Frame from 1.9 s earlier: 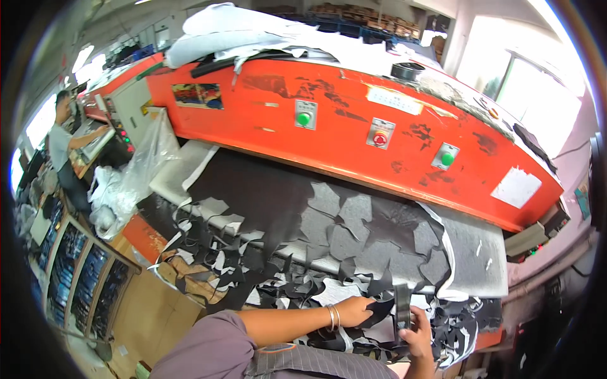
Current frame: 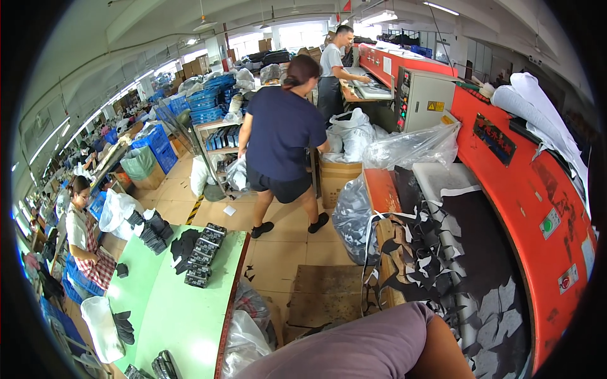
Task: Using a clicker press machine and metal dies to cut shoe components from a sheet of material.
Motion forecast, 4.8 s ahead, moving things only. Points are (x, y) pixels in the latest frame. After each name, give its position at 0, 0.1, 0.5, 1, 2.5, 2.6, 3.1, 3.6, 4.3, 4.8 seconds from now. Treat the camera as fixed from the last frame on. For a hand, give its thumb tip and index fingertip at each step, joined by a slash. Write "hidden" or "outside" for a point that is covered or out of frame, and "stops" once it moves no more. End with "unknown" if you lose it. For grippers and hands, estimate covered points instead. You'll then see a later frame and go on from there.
large black material sheet: (474, 232) (474, 232) (474, 232) (474, 232) (474, 232) (474, 232) (474, 232) (474, 232) (483, 242) (453, 265)
right hand: (490, 345)/(496, 343) (491, 340)/(498, 338) (494, 327)/(500, 326) (491, 375)/(495, 376) (461, 301)/(485, 300) (461, 299)/(485, 299) (463, 296)/(497, 297) (463, 300)/(480, 295) (463, 301)/(479, 296) unknown

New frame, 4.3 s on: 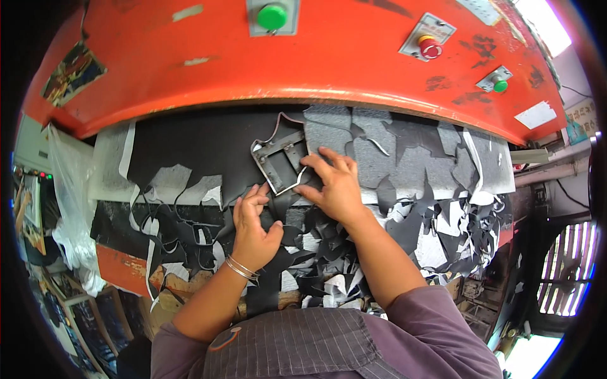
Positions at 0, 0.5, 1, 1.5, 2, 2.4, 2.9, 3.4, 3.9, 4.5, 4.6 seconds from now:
metal cutting die: (281, 154) (286, 168) (292, 182) (297, 195) (294, 199) (293, 195) hidden hidden hidden (307, 257) (323, 262)
large black material sheet: (218, 147) (236, 192) (236, 192) (236, 192) (236, 192) (234, 187) (228, 250) stops
left hand: (276, 225)/(265, 200) (308, 189)/(306, 187) (280, 296)/(275, 294) (292, 317)/(289, 311) (288, 267)/(277, 241) (291, 263)/(276, 236) (343, 267)/(340, 265) (306, 316)/(296, 314) (304, 321)/(293, 318) (296, 272)/(287, 257) (313, 276)/(293, 252)
right hand: (301, 190)/(306, 162) (555, 160)/(551, 155) (370, 218)/(385, 196) (323, 229)/(342, 187) (306, 232)/(336, 184) (306, 228)/(334, 180) (555, 207)/(555, 194) (397, 275)/(409, 258) (317, 325)/(320, 314) (306, 269)/(318, 258) (331, 273)/(336, 263)

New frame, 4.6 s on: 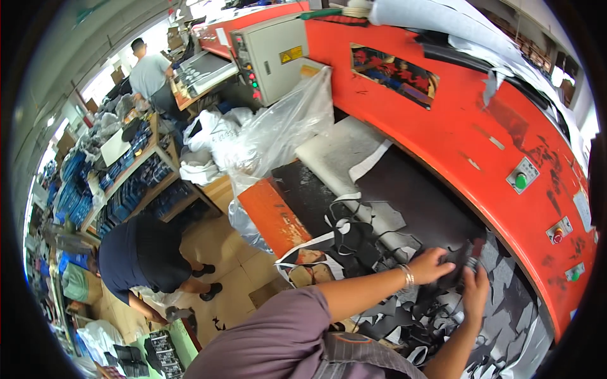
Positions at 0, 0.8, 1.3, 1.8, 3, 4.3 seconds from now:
metal cutting die: (465, 261) (476, 261) (457, 226) (458, 228) hidden (447, 261)
left hand: (449, 270)/(444, 250) (430, 323)/(427, 315) (442, 247)/(440, 214) (444, 247)/(440, 219) (441, 293)/(423, 289) (406, 283)/(409, 274)
right hand: (464, 272)/(466, 271) (467, 280)/(475, 269) (457, 249)/(473, 235) (460, 250)/(470, 245) unknown

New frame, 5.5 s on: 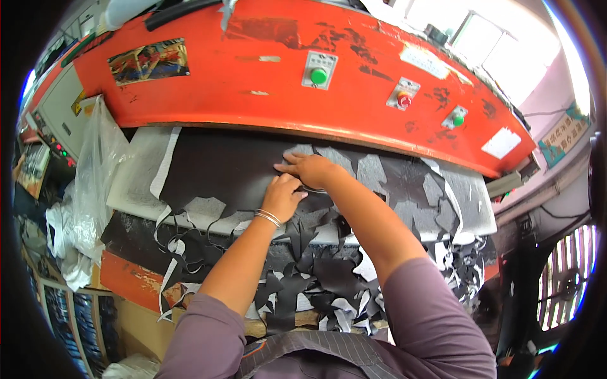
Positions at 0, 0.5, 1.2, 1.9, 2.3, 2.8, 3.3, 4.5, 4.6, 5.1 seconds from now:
metal cutting die: hidden hidden (273, 190) (262, 188) (259, 187) (262, 188) hidden (255, 250) (249, 246) (269, 327)
left hand: (304, 195)/(300, 186) (331, 294)/(338, 261) (254, 251)/(241, 227) (240, 220)/(225, 184) (234, 218)/(222, 183) (237, 219)/(222, 184) (362, 196)/(348, 196) (241, 346)/(236, 340) (218, 297)/(222, 287) (268, 344)/(261, 298)
right hand: (300, 178)/(277, 162) (328, 179)/(302, 178) (294, 178)/(299, 186) (284, 211)/(291, 181) (282, 206)/(290, 175) (283, 206)/(292, 176) (518, 179)/(514, 181) (250, 270)/(267, 257) (230, 268)/(256, 255) (292, 360)/(286, 343)

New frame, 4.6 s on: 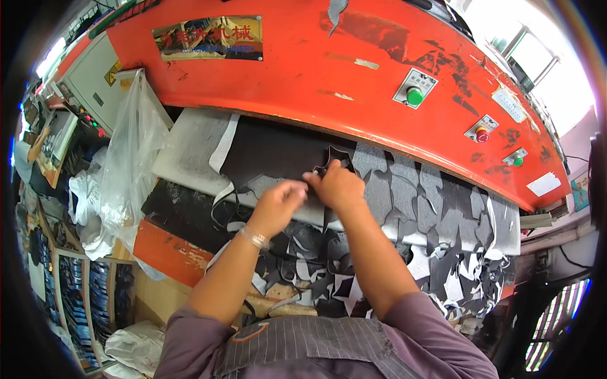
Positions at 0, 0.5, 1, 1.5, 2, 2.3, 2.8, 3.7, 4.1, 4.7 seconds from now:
metal cutting die: (335, 161) (355, 219) (346, 219) (317, 158) (321, 155) (326, 155) hidden hidden (316, 179) (341, 256)
large black material sheet: (285, 153) (285, 153) (285, 153) (285, 153) (285, 153) (250, 157) (291, 193) stops
pale grey cut shoe piece: hidden hidden (333, 262) (306, 314) stops
left hand: (304, 195)/(306, 192) (352, 236)/(343, 202) (322, 288)/(323, 260) (316, 196)/(295, 161) (314, 184)/(293, 153) (316, 184)/(296, 151) (475, 216)/(463, 206) (283, 313)/(272, 312) (288, 266)/(283, 257) (298, 242)/(297, 207)
right hand: (314, 179)/(337, 172) (374, 253)/(370, 235) (351, 237)/(345, 227) (332, 175)/(333, 156) (331, 173)/(346, 151) (339, 174)/(356, 151) (552, 209)/(545, 213) (267, 305)/(267, 287) (324, 203)/(320, 191) (335, 280)/(345, 271)

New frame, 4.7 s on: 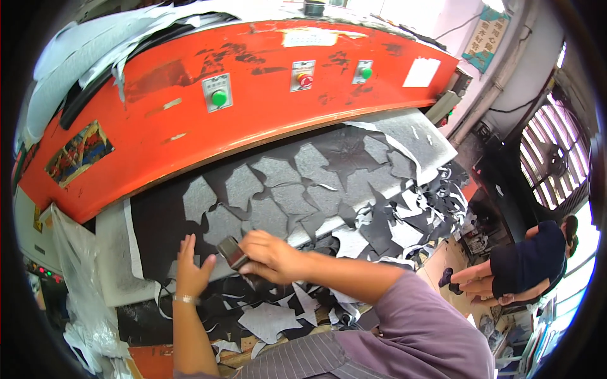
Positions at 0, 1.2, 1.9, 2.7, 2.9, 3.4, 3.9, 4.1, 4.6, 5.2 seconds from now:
pale grey cut shoe piece: (268, 320) (268, 320) (268, 320) (268, 320) (268, 320) (268, 320) (266, 315) (250, 317) (307, 303) (300, 335)
pale grey cut shoe piece: hidden hidden hidden (309, 248) (296, 241) (223, 273) hidden hidden hidden hidden
bunch of black and grey cut pieces: hidden hidden hidden (384, 209) (390, 220) (392, 228) (407, 218) (365, 257) (356, 253) (269, 299)
left hand: (214, 263)/(196, 238) (275, 326)/(237, 308) (247, 287)/(248, 265) (305, 263)/(301, 251) (291, 250)/(288, 250) (215, 277)/(218, 267) (255, 319)/(244, 306) (239, 320)/(228, 306) (303, 317)/(302, 293) (293, 334)/(282, 328)
right hand: (244, 273)/(245, 261) (378, 229)/(381, 209) (381, 225)/(379, 212) (381, 215)/(386, 206) (396, 217)/(403, 209) (400, 234)/(402, 228) (411, 228)/(411, 214) (375, 262)/(374, 255) (361, 274)/(352, 257) (298, 307)/(272, 298)

